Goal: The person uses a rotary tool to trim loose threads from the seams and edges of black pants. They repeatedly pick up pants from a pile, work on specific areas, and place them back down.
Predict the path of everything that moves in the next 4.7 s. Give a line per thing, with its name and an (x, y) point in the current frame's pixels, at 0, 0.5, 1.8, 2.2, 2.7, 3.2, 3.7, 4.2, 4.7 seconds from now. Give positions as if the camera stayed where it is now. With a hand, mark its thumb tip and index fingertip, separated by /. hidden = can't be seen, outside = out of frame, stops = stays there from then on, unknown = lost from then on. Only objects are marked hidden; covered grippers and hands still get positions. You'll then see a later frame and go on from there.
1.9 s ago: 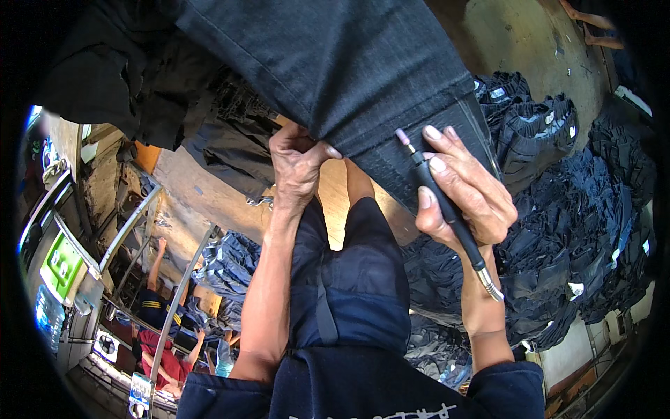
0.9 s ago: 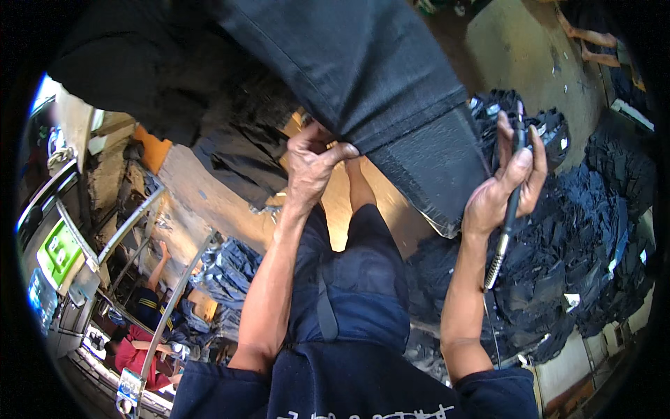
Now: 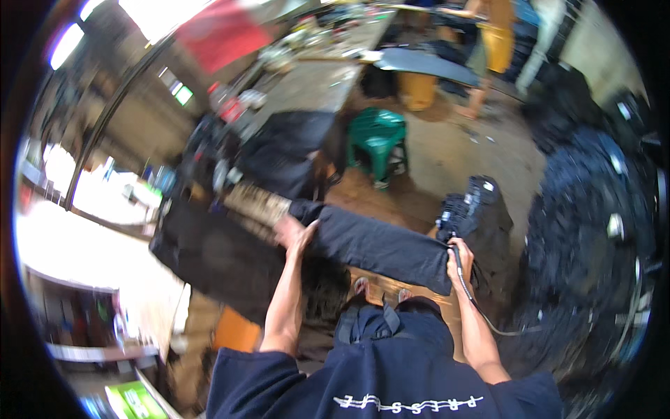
black rotary tool with pink tip: (457, 262) (505, 283) (464, 342) (457, 351) (457, 360) (485, 240) (506, 240) (441, 309) (429, 271)
black pants with white logo: (372, 247) (408, 255) (331, 360) (324, 373) (304, 347) (304, 347) hidden hidden hidden
black pants with white logo: (486, 225) (486, 225) (486, 225) (486, 225) (486, 225) (486, 225) (490, 222) (461, 272) (393, 248)
left hand: (312, 223)/(285, 217) (352, 223)/(352, 216) (337, 387)/(335, 381) (281, 380)/(278, 374) (330, 373)/(319, 364) (359, 331)/(358, 321) (438, 238)/(440, 219) (415, 236)/(426, 231) (357, 244)/(341, 222)
right hand: (454, 250)/(452, 244) (509, 271)/(509, 267) (447, 335)/(450, 332) (441, 346)/(443, 343) (445, 353)/(448, 351) (471, 227)/(482, 226) (498, 233)/(506, 226) (433, 298)/(443, 291) (409, 261)/(421, 253)

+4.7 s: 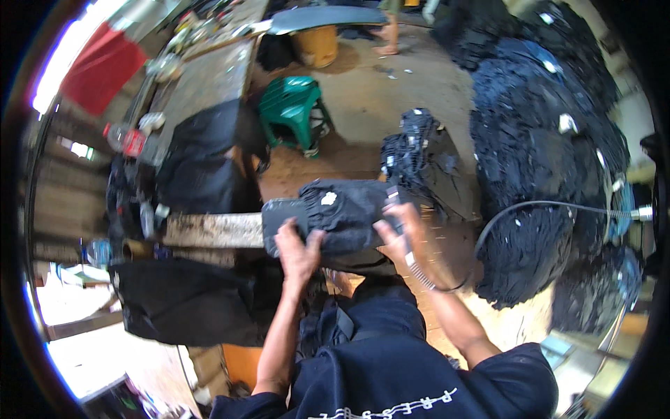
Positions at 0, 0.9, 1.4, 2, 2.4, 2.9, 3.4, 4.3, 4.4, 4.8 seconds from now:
black rotary tool with pink tip: (401, 230) (358, 211) (334, 223) (332, 223) (332, 220) (334, 218) (334, 216) (337, 212) stops
black pants with white logo: (351, 218) (330, 222) (327, 217) (327, 219) stops
right hand: (376, 228)/(385, 216) (344, 209)/(341, 195) (325, 223)/(316, 215) (325, 224)/(315, 215) (326, 223)/(316, 213) (325, 222)/(317, 211) (325, 219)/(318, 209) (326, 213)/(320, 203) stops

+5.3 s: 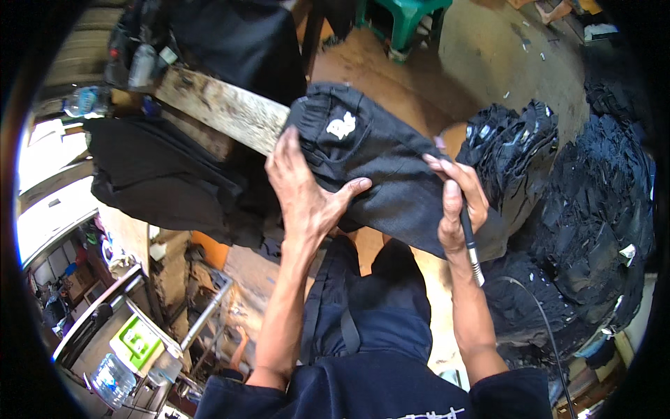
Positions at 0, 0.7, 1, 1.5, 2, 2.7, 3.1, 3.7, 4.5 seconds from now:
black rotary tool with pink tip: (462, 212) (412, 198) (393, 193) (395, 194) (403, 203) (407, 198) (469, 211) (447, 174) (451, 187)
black pants with white logo: (393, 173) (352, 167) (343, 168) (343, 170) (345, 171) (346, 165) (339, 155) (332, 152) (357, 172)
left hand: (364, 175)/(296, 125) (333, 143)/(288, 91) (341, 121)/(297, 90) (336, 120)/(291, 91) (329, 117)/(287, 89) (335, 115)/(300, 97) (296, 74)/(295, 67) (268, 71)/(256, 70) (324, 144)/(299, 118)
right hand: (446, 181)/(439, 163) (376, 166)/(371, 153) (369, 173)/(364, 156) (370, 175)/(364, 157) (381, 182)/(375, 165) (388, 174)/(384, 156) (433, 185)/(450, 168) (414, 142)/(423, 133) (416, 169)/(428, 150)

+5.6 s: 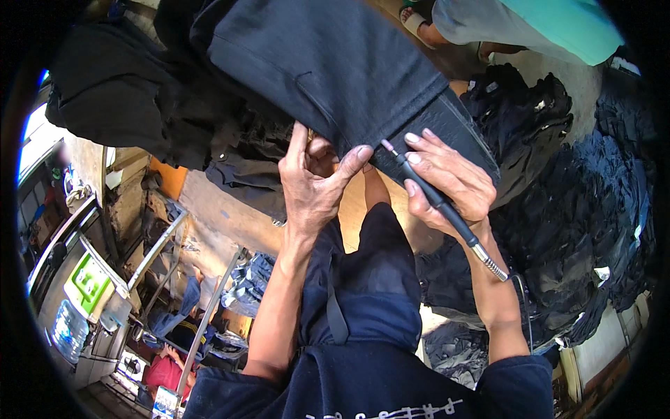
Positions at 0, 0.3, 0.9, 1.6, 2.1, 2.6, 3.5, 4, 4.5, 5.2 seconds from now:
black rotary tool with pink tip: (441, 205) (431, 203) (444, 192) (456, 186) (441, 192) (431, 203) (469, 135) (465, 184) (452, 189) (464, 176)
black pants with white logo: (330, 75) (332, 80) (331, 81) (333, 81) (332, 85) (332, 84) (313, 50) (327, 64) (335, 71) (334, 73)
left hand: (369, 148)/(337, 130) (368, 149)/(336, 125) (368, 150)/(332, 110) (368, 152)/(329, 110) (367, 153)/(332, 112) (368, 152)/(333, 115) (365, 141)/(328, 158) (362, 149)/(337, 139) (357, 153)/(340, 145) (354, 156)/(340, 143)
right hand: (410, 177)/(411, 158) (411, 178)/(407, 156) (424, 167)/(424, 145) (436, 155)/(440, 131) (424, 168)/(423, 145) (409, 181)/(406, 161) (413, 93)/(439, 70) (442, 152)/(447, 126) (426, 162)/(427, 142) (445, 147)/(448, 123)

